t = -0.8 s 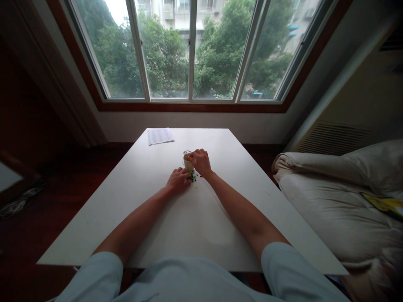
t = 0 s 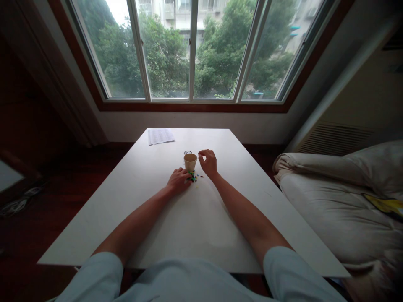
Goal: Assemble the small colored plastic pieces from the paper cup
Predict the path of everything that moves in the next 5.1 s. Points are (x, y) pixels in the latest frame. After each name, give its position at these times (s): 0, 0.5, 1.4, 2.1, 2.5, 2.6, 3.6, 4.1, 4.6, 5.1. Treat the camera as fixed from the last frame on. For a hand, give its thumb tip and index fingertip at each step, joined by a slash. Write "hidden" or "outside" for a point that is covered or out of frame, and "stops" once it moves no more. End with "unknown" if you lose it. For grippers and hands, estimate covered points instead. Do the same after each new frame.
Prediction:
left hand: (191, 181)/(192, 179) (189, 180)/(190, 178) (190, 179)/(191, 178) (196, 187)/(197, 187) (197, 188)/(197, 188) (196, 187)/(197, 187) (196, 187)/(197, 188) (195, 185)/(195, 186) (191, 179)/(191, 180) (190, 179)/(190, 180)
right hand: (201, 155)/(198, 155) (203, 172)/(202, 172) (213, 178)/(214, 178) (202, 176)/(201, 173) (202, 174)/(201, 173) (202, 174)/(200, 173) (202, 172)/(199, 173) (202, 170)/(200, 171) (199, 157)/(197, 157) (200, 155)/(197, 155)

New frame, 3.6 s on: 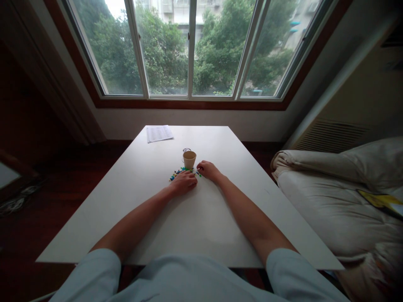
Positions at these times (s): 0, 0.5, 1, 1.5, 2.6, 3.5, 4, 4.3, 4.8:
left hand: (195, 185)/(195, 186) (194, 182)/(194, 183) (189, 176)/(189, 178) (189, 176)/(189, 177) (188, 177)/(188, 177) (188, 177)/(188, 177) (188, 177)/(189, 177) (188, 176)/(188, 176) (173, 166)/(175, 167)
right hand: (200, 170)/(198, 170) (201, 167)/(199, 169) (198, 154)/(196, 154) (199, 152)/(196, 152) (202, 165)/(198, 164) stops

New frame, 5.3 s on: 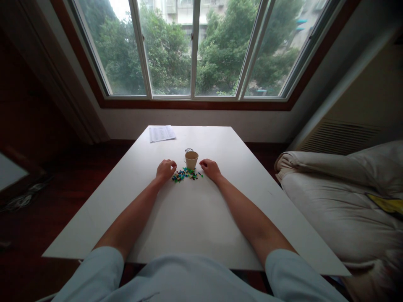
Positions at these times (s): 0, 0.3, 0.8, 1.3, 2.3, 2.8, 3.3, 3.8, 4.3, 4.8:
right hand: (203, 165)/(200, 165) (203, 165)/(200, 165) (203, 166)/(200, 165) (202, 166)/(200, 166) (202, 166)/(200, 166) (199, 165)/(201, 168) (198, 164)/(204, 171) stops

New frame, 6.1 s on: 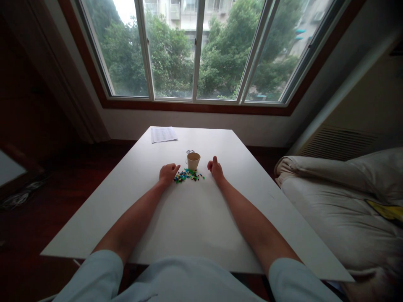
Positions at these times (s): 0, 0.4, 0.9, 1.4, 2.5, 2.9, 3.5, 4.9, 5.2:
left hand: (179, 166)/(176, 173) (179, 167)/(176, 174) (180, 170)/(177, 174) (181, 169)/(177, 173) (181, 170)/(177, 174) (180, 169)/(178, 172) (179, 172)/(178, 173) (175, 178)/(179, 175) (175, 177)/(179, 174)

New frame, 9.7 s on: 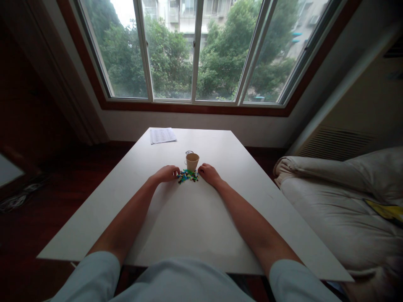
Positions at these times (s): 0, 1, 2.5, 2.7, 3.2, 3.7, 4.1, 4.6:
right hand: (201, 171)/(199, 173) (202, 166)/(200, 168) (198, 155)/(195, 155) (200, 156)/(197, 156) (201, 175)/(200, 176) (199, 179)/(197, 177) (200, 177)/(197, 176) (201, 176)/(198, 176)

